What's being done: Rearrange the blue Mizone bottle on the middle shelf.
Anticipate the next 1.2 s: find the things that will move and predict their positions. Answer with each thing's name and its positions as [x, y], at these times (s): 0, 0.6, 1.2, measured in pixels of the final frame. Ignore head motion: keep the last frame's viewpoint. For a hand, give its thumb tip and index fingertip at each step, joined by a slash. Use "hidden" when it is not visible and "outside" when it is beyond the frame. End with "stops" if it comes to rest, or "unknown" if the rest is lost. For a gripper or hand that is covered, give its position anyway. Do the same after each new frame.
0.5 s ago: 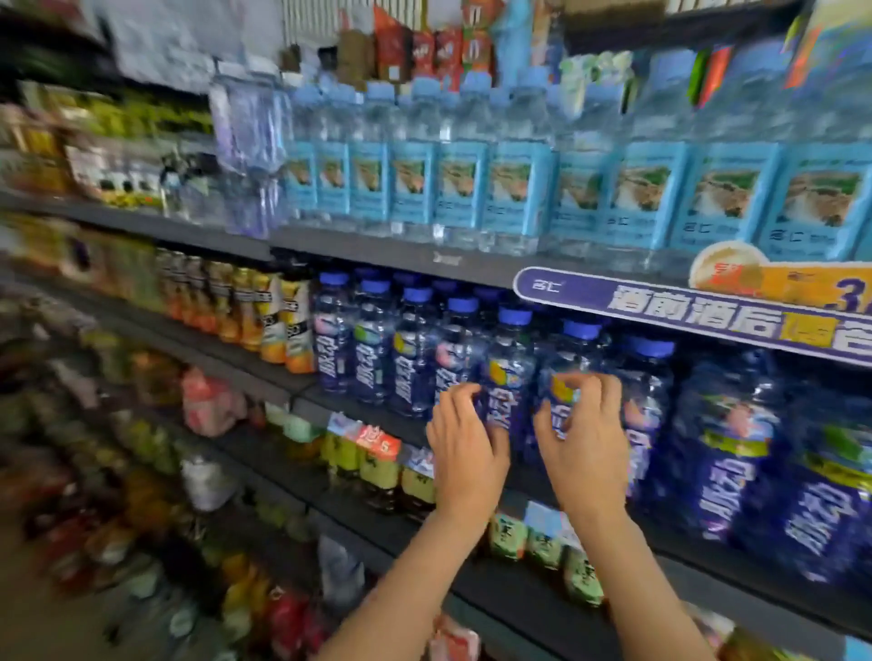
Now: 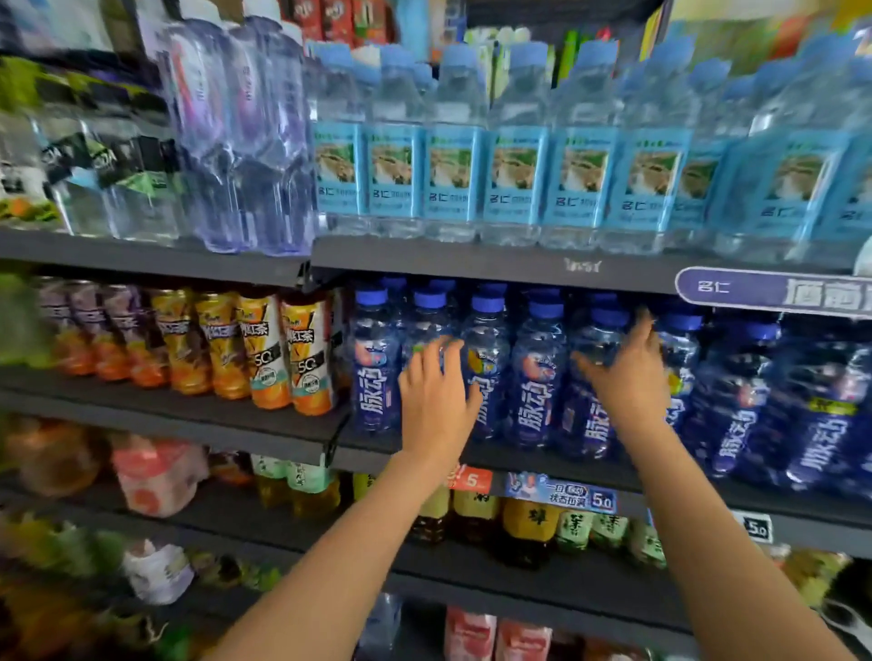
left hand: [473, 375]/[454, 334] [342, 391]/[328, 363] [199, 373]/[185, 354]
right hand: [578, 353]/[644, 308] [402, 357]/[423, 338] [292, 369]/[337, 356]

